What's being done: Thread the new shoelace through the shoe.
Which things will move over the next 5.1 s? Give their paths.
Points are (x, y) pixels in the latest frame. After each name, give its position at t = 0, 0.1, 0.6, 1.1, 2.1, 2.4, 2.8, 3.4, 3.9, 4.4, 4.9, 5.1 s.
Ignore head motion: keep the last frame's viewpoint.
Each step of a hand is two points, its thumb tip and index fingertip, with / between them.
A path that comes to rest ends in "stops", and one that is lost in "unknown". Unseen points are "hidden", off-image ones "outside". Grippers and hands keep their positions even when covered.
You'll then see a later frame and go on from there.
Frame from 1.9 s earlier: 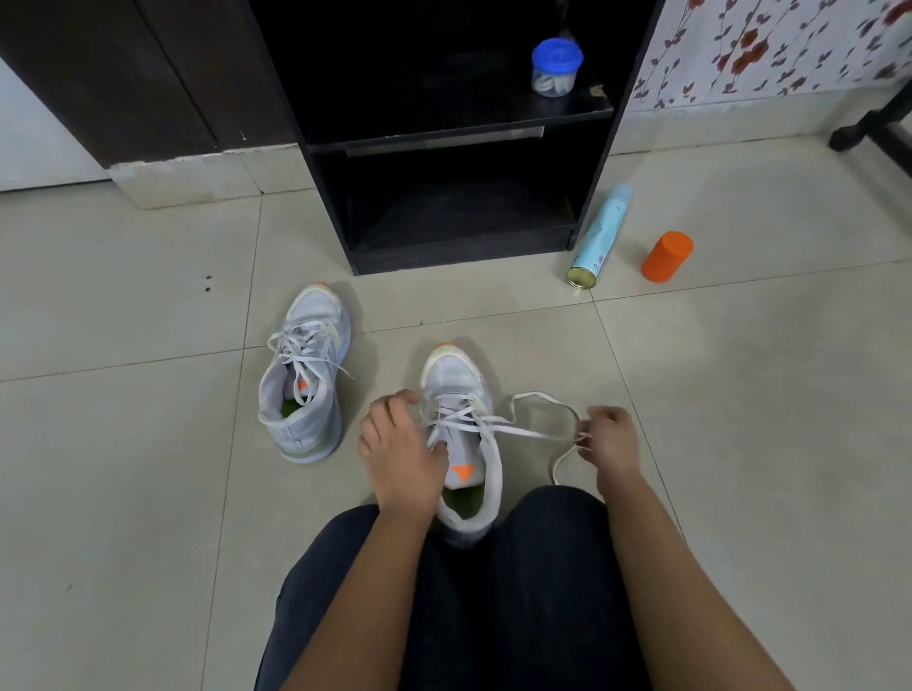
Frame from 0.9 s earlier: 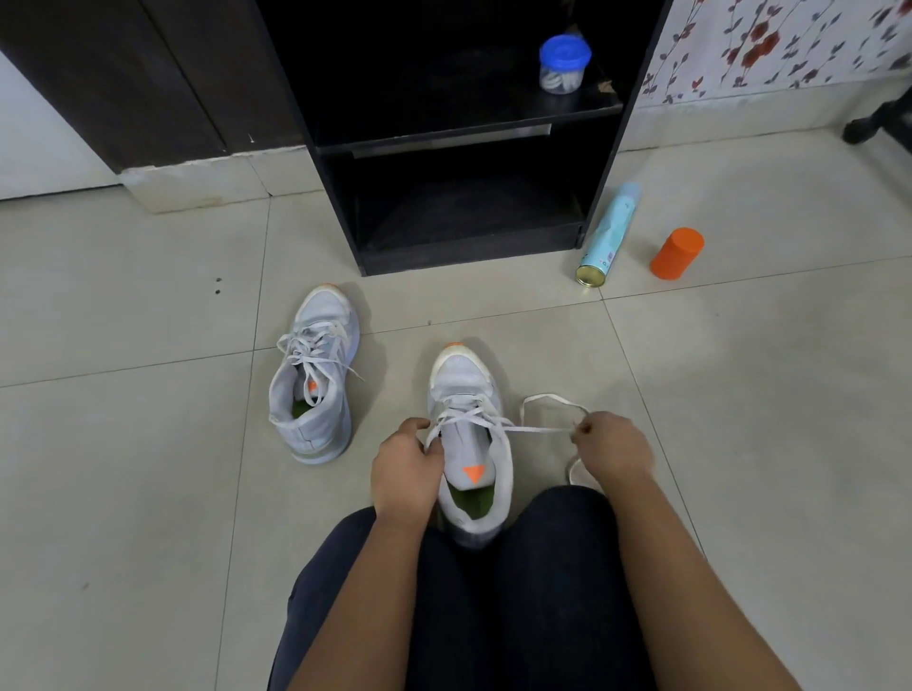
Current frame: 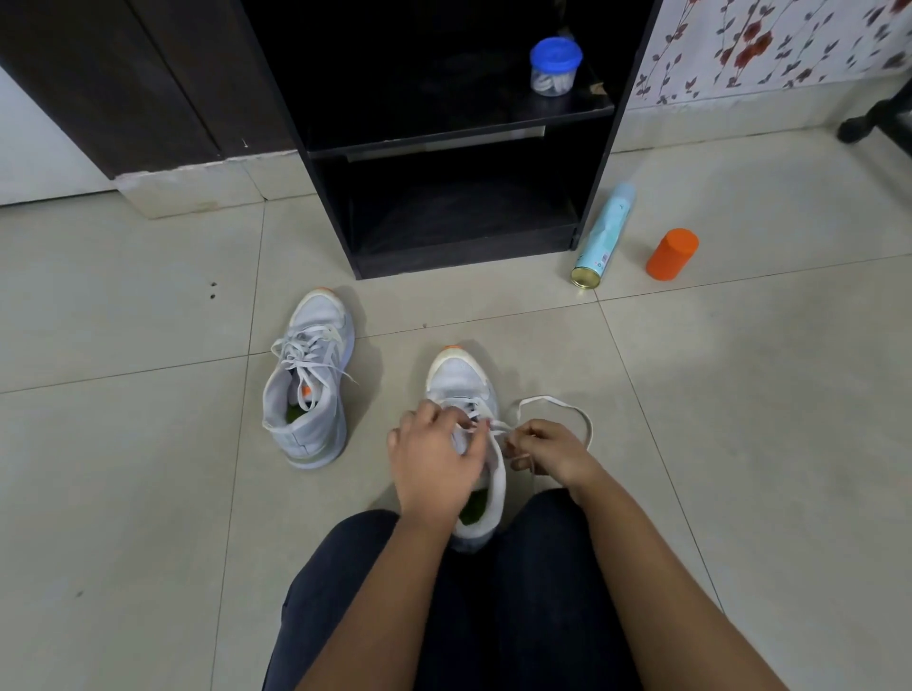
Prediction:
white shoelace: (502, 426) (504, 428) (497, 420) (523, 400) (547, 445) (502, 448) (460, 424) (446, 423) (456, 428) stops
left hand: (478, 422)/(464, 429) (500, 431)/(482, 449) (472, 422)/(471, 416) (532, 388)/(543, 386) (478, 440)/(478, 435) (451, 450)/(447, 419) (428, 434)/(436, 434) (424, 438)/(439, 439) (407, 433)/(416, 432) (410, 430)/(418, 406) (431, 433)/(441, 425) (418, 435)/(427, 441)
right hand: (511, 437)/(510, 447) (513, 432)/(513, 444) (515, 400)/(505, 412) (570, 338)/(541, 344) (662, 315)/(637, 324) (547, 425)/(526, 396) (473, 432)/(471, 432) (454, 434)/(454, 439) (465, 459)/(486, 398) (487, 446)/(510, 452) (484, 448)/(493, 443) (490, 462)/(486, 449)

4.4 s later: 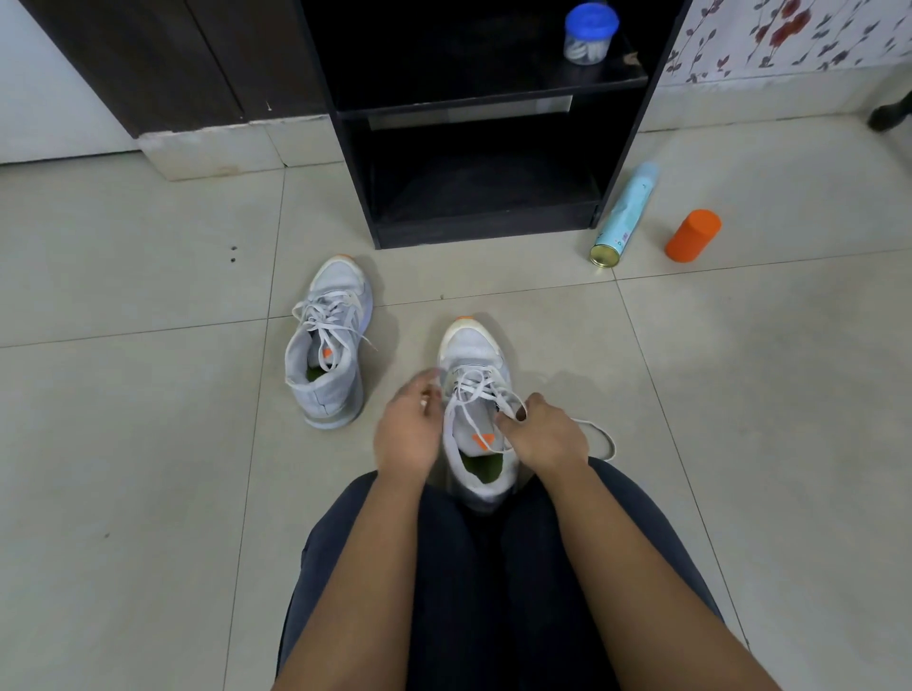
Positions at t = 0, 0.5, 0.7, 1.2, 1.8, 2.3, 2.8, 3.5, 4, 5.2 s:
white shoelace: (475, 389) (478, 390) (474, 391) (472, 391) (480, 391) (481, 392) (472, 392) (481, 386) (480, 388) (498, 392)
left hand: (430, 393)/(438, 370) (450, 396)/(459, 390) (436, 398)/(445, 404) (391, 386)/(392, 360) (445, 394)/(456, 391) (459, 396)/(466, 393) (412, 404)/(419, 409) (453, 398)/(458, 402) (442, 392)/(452, 388) (461, 379)/(471, 374)
right hand: (504, 411)/(525, 419) (502, 412)/(510, 409) (507, 425)/(503, 413) (514, 417)/(527, 423) (517, 413)/(528, 421) (519, 413)/(527, 419) (522, 414)/(528, 418) (523, 393)/(528, 404) (526, 382)/(525, 407) (573, 420)/(586, 461)

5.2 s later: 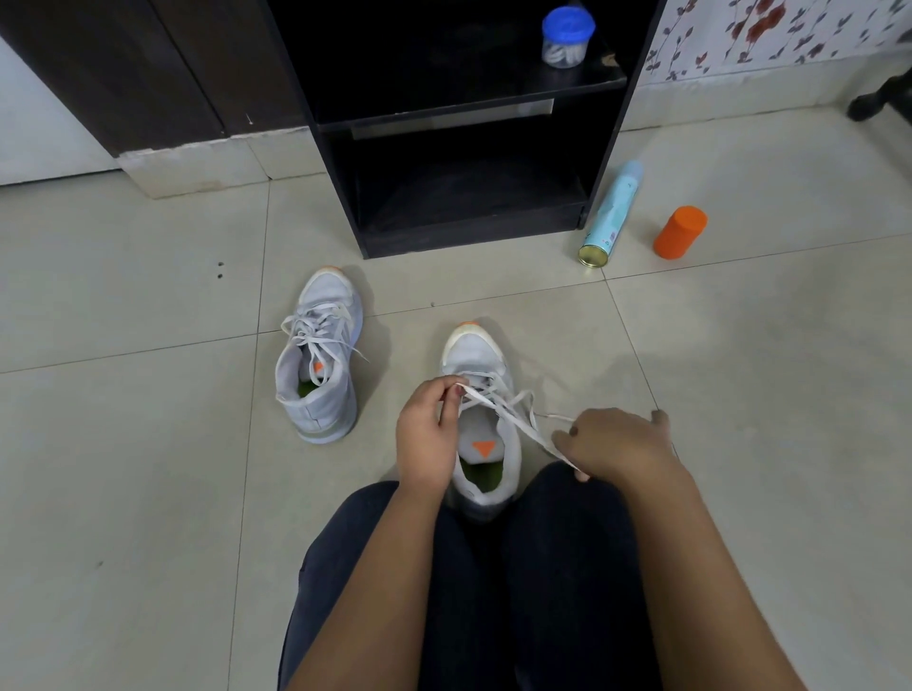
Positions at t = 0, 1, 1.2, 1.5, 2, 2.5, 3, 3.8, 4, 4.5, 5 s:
white shoelace: (492, 400) (491, 396) (489, 396) (477, 394) (482, 393) (470, 399) (481, 390) (485, 395) (485, 394) (493, 397) (483, 394)
left hand: (454, 388)/(464, 383) (450, 403)/(470, 380) (462, 399)/(483, 392) (399, 393)/(413, 381) (451, 390)/(459, 393) (399, 400)/(405, 401) (498, 408)/(500, 391) (492, 427)/(488, 439) (492, 425)/(486, 440) (456, 430)/(463, 387) (464, 431)/(441, 420)
right hand: (568, 426)/(583, 466) (522, 391)/(527, 413) (500, 395)/(494, 372) (517, 384)/(523, 417) (521, 402)/(506, 417) (513, 404)/(501, 411) (499, 402)/(497, 399) (519, 421)/(504, 417) (515, 422)/(504, 417) (565, 401)/(558, 396) (522, 417)/(513, 420)

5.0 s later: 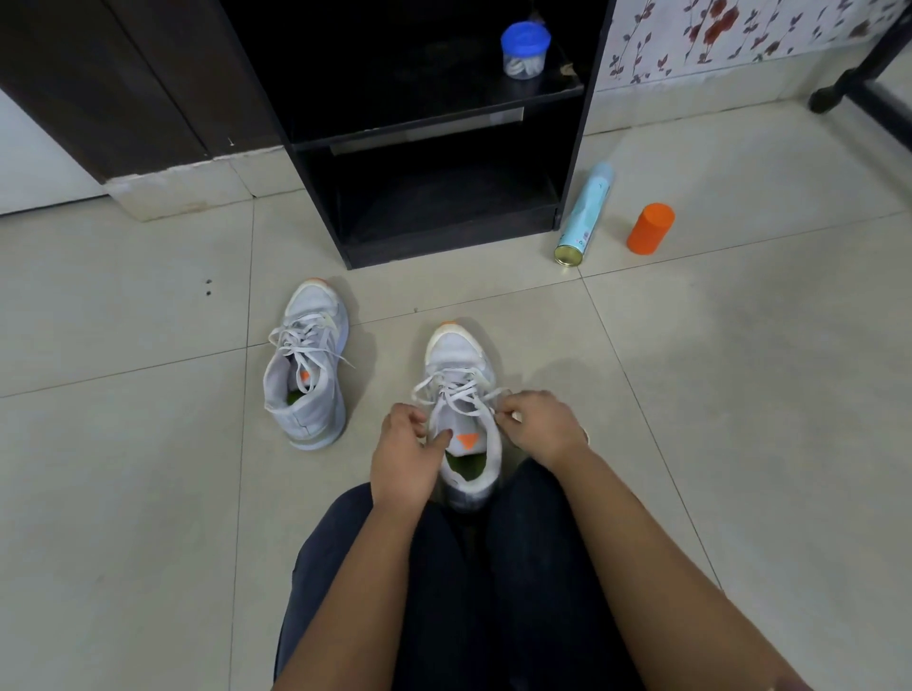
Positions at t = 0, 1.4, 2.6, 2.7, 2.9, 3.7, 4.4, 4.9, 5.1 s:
white shoelace: (463, 393) (478, 399) (451, 390) (451, 389) (450, 390) (447, 397) (442, 403) (445, 398) (452, 399)
left hand: (446, 430)/(423, 420) (436, 422)/(429, 403) (424, 415)/(434, 417) (421, 411)/(434, 416) (420, 415)/(428, 414) (361, 397)/(367, 396) (349, 409)/(358, 405) (350, 407)/(363, 403) (409, 408)/(422, 392)
right hand: (501, 414)/(493, 417) (558, 401)/(557, 406) (442, 408)/(442, 418) (444, 405)/(444, 418) (443, 405)/(442, 411) (452, 441)/(499, 429) (490, 421)/(504, 434) stops

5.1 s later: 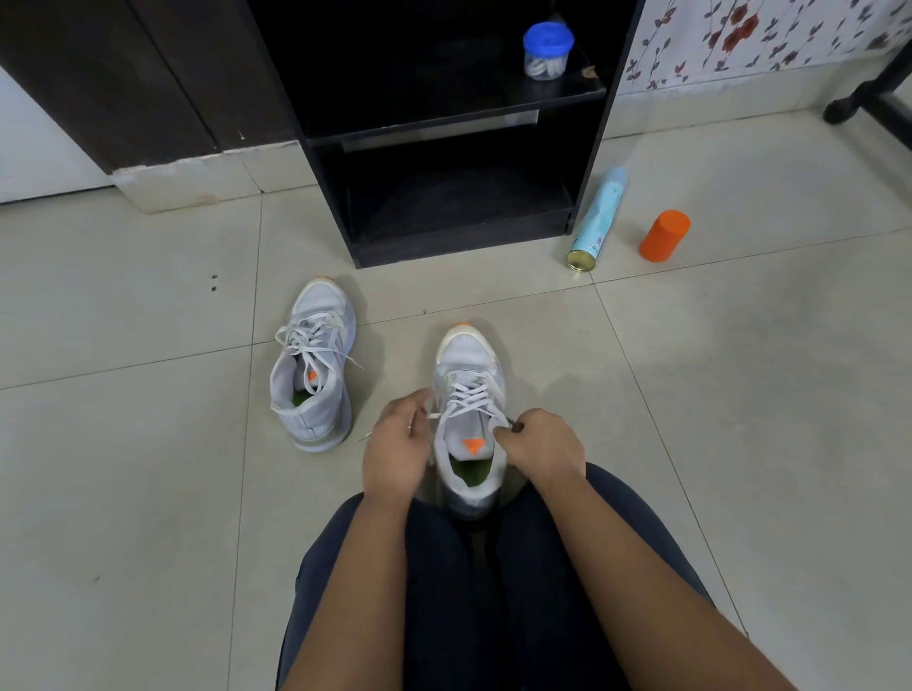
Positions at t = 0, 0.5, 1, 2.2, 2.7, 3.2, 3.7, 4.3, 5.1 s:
white shoelace: (463, 403) (466, 404) (468, 400) (473, 388) (472, 392) (469, 379) (466, 395) stops
left hand: (420, 411)/(432, 395) (419, 410)/(419, 407) (433, 420)/(443, 424) (376, 204)/(413, 206) (422, 175)/(437, 150) (419, 173)/(440, 159) (425, 418)/(431, 427) (434, 401)/(449, 400) (441, 385)/(438, 402)
right hand: (501, 427)/(519, 445) (501, 431)/(516, 446) (500, 404)/(504, 420) (509, 188)/(477, 208) (460, 174)/(447, 175) (455, 183)/(445, 190) (502, 407)/(507, 432) (502, 402)/(497, 395) (475, 435)/(467, 389)

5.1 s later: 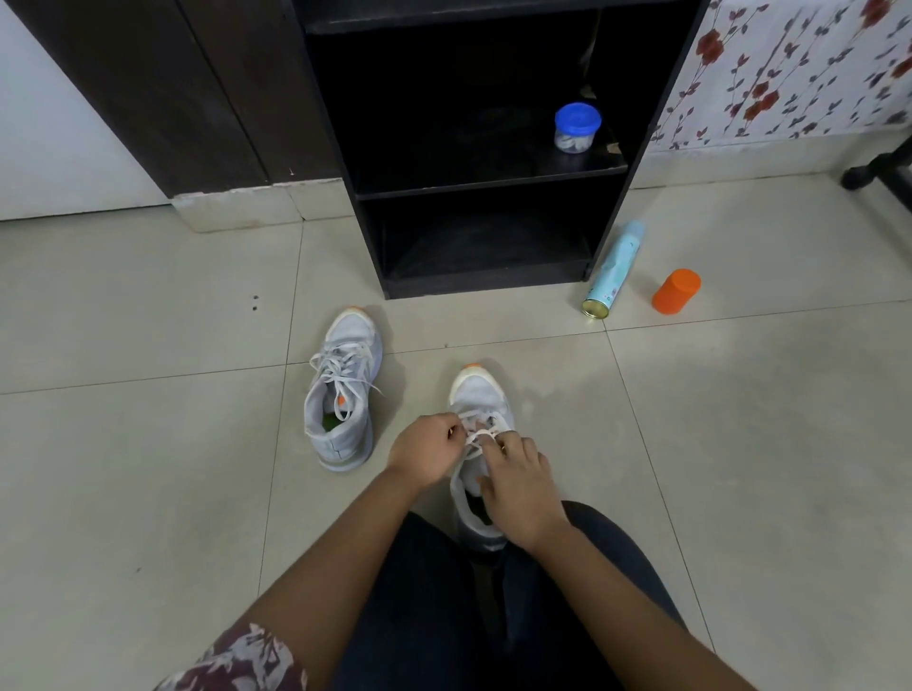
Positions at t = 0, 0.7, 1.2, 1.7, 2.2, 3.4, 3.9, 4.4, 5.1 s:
left hand: (458, 425)/(454, 440) (421, 421)/(428, 430) (451, 451)/(462, 443) (440, 443)/(438, 448) (443, 427)/(458, 442) (476, 432)/(476, 432) (485, 435)/(481, 435) (481, 434)/(477, 428) (472, 446)/(463, 443)
right hand: (486, 475)/(481, 431) (576, 397)/(589, 429) (511, 449)/(508, 450) (532, 444)/(527, 449) (520, 421)/(501, 437) (490, 428)/(489, 431) (496, 432)/(497, 438) (493, 437)/(494, 440) (490, 434)/(499, 451)

